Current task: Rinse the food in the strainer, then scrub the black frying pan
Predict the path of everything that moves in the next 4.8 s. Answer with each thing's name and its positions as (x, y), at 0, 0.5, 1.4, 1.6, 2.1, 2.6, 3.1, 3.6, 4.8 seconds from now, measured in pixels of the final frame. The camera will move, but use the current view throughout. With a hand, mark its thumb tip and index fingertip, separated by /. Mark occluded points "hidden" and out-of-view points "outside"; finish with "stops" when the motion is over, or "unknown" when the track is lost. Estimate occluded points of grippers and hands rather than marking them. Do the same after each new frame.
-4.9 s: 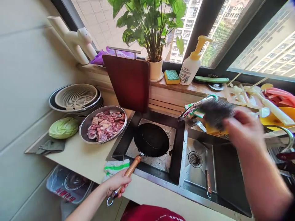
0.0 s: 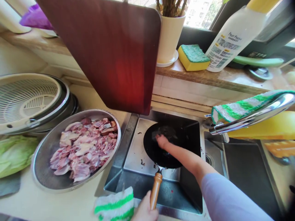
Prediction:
black frying pan with wooden handle: (163, 145) (164, 145) (165, 144) (165, 146) (168, 147) (172, 160) (179, 162) (185, 164) (164, 143)
steel wool scrubber: (157, 135) (167, 129) (179, 148) (165, 128) (179, 144) (216, 139) (199, 148) hidden (148, 145)
chrome faucet lever: (225, 137) (225, 137) (225, 137) (225, 137) (225, 137) (228, 133) stops
left hand: (157, 210)/(156, 199) (160, 208)/(156, 199) (154, 205)/(151, 198) (152, 207)/(152, 198) (155, 197)/(155, 194) outside/(149, 217) unknown
right hand: (160, 144)/(157, 141) (162, 141)/(163, 139) (179, 153)/(175, 151) (165, 137)/(163, 133) (177, 148)/(178, 146) (216, 136)/(216, 137) (201, 159)/(194, 150) unknown

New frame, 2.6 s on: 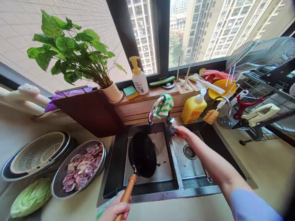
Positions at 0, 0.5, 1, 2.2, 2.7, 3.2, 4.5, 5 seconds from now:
black frying pan with wooden handle: (143, 155) (149, 155) (155, 155) (150, 150) (149, 150) stops
steel wool scrubber: (172, 130) (166, 141) hidden (137, 156) (147, 156) hidden (148, 138) (147, 139)
right hand: (171, 128)/(172, 128) (169, 148)/(164, 144) unknown

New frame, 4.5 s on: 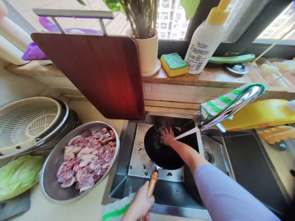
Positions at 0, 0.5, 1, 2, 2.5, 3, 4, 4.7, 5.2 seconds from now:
black frying pan with wooden handle: (165, 147) (165, 147) (165, 148) (165, 147) (164, 147) (163, 145) (167, 152) (169, 167) (176, 158)
steel wool scrubber: (163, 130) (161, 132) (160, 133) (156, 148) (145, 141) (154, 138) (185, 159) hidden hidden
left hand: (150, 199)/(154, 189) (150, 200)/(154, 190) (149, 200)/(153, 190) (148, 199)/(152, 190) (151, 200)/(154, 189) (148, 199)/(152, 189) (139, 190)/(143, 179) outside (194, 210)/(184, 201)

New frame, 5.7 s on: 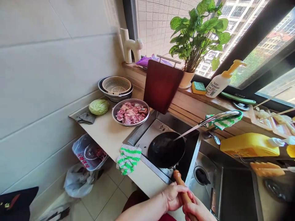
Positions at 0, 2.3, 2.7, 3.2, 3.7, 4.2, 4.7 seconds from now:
black frying pan with wooden handle: (166, 150) (166, 143) (170, 145) (170, 143) (169, 144) (167, 144) (159, 147)
metal spatula with wooden handle: (213, 189) (198, 150) (188, 163) (184, 151) (184, 143) (189, 165) (205, 168)
left hand: (187, 189)/(185, 186) (149, 177)/(147, 174) (159, 181)/(154, 177) (159, 180)/(155, 177) unknown
right hand: (183, 205)/(179, 190) (216, 168)/(210, 164) (203, 175)/(204, 178) (210, 163)/(210, 164) (213, 154)/(210, 155) (211, 200)/(210, 198) (213, 213)/(212, 214)

